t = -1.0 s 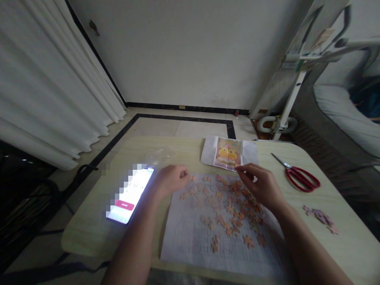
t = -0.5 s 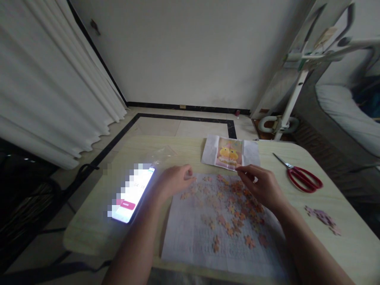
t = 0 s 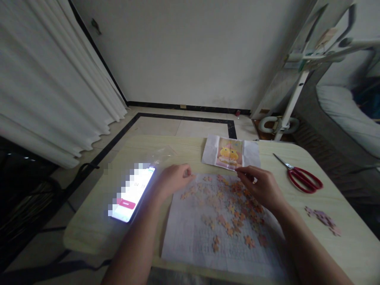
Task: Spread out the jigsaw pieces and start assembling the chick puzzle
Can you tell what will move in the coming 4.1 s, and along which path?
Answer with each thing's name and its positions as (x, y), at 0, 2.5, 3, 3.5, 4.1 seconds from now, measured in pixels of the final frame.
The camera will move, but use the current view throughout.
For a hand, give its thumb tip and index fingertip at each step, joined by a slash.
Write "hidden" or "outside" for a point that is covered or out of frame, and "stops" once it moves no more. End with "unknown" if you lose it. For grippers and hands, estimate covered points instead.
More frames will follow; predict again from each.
right hand: (239, 174)/(235, 173) (238, 175)/(233, 176) (240, 175)/(234, 175) (259, 199)/(252, 194) (261, 246)/(256, 243)

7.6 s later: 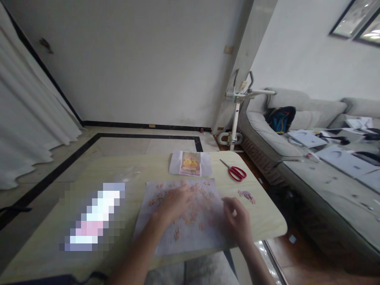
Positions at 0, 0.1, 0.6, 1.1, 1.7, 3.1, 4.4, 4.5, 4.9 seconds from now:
left hand: (192, 198)/(193, 200) (192, 198)/(192, 203) (190, 193)/(192, 190) (190, 192)/(194, 188) (192, 193)/(194, 190) (192, 197)/(193, 199) (194, 197)/(195, 199) (194, 198)/(195, 199) (193, 197)/(192, 201)
right hand: (226, 205)/(221, 203) (225, 203)/(220, 201) (214, 206)/(210, 203) (212, 202)/(209, 200) (219, 198)/(217, 203) (210, 196)/(208, 198) (216, 212)/(219, 214) (216, 212)/(219, 215) (237, 212)/(240, 214)

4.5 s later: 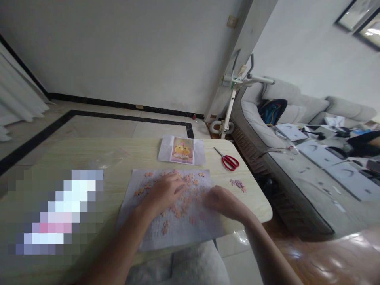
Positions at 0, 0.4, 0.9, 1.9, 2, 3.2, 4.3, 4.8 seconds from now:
small pale jigsaw piece cluster: hidden (229, 200) (243, 203) stops
left hand: (185, 187)/(186, 188) (184, 187)/(184, 190) (172, 173)/(174, 176) (143, 160)/(147, 160) (145, 160)/(149, 160) (151, 162)/(155, 162) (157, 164)/(160, 167) (157, 164)/(160, 165)
right hand: (208, 202)/(211, 204) (229, 202)/(232, 203) (244, 197)/(245, 194) (206, 190)/(203, 190) (205, 189)/(204, 190) (163, 217)/(164, 225) (189, 213)/(183, 207) (161, 214)/(161, 223)

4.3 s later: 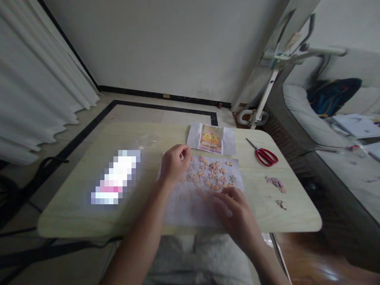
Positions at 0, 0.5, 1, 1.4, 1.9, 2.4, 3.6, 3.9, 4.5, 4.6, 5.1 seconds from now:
left hand: (189, 150)/(191, 153) (188, 149)/(191, 152) (186, 154)/(189, 151) (188, 159)/(190, 158) (190, 160)/(193, 159) (189, 160)/(192, 158) (190, 161)/(192, 160) (189, 161)/(193, 159) (179, 157)/(184, 154) (181, 157)/(186, 156) (183, 158)/(186, 158)
right hand: (218, 203)/(212, 195) (190, 197)/(190, 205) (201, 192)/(199, 197) (221, 180)/(218, 178) (203, 168)/(201, 167) (207, 159)/(205, 158) (206, 161)/(204, 161) (210, 164)/(206, 166) (202, 171)/(197, 173) (201, 173)/(197, 176) (214, 181)/(203, 179)

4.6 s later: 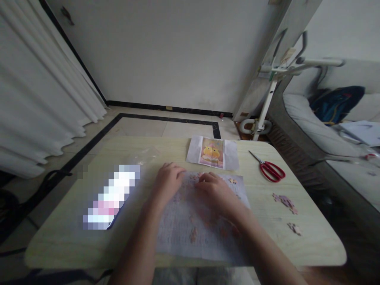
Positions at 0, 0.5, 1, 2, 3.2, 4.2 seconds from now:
right hand: (201, 190)/(197, 193) (215, 199)/(204, 197) (219, 186)/(216, 185) (220, 185)/(215, 183) (237, 240)/(230, 239) (231, 232)/(228, 233)

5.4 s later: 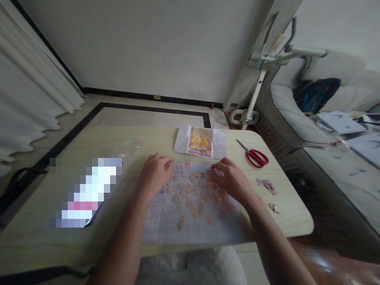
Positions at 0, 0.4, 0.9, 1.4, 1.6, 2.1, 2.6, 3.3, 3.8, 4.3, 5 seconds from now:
left hand: (171, 163)/(173, 162) (170, 162)/(173, 162) (161, 155)/(165, 153) (159, 153)/(163, 151) (157, 153)/(162, 151) (155, 160)/(160, 157) (160, 169)/(161, 171) (176, 177)/(176, 177) (183, 192)/(175, 192) (180, 194)/(172, 192) (178, 196)/(174, 194)
right hand: (214, 172)/(211, 170) (213, 171)/(213, 171) (203, 182)/(199, 182) (203, 180)/(200, 181) (203, 179)/(202, 179) (205, 163)/(203, 163) (213, 161)/(211, 163) (214, 159)/(212, 162) (212, 162)/(209, 164) (211, 163)/(208, 165) (206, 180)/(203, 182)

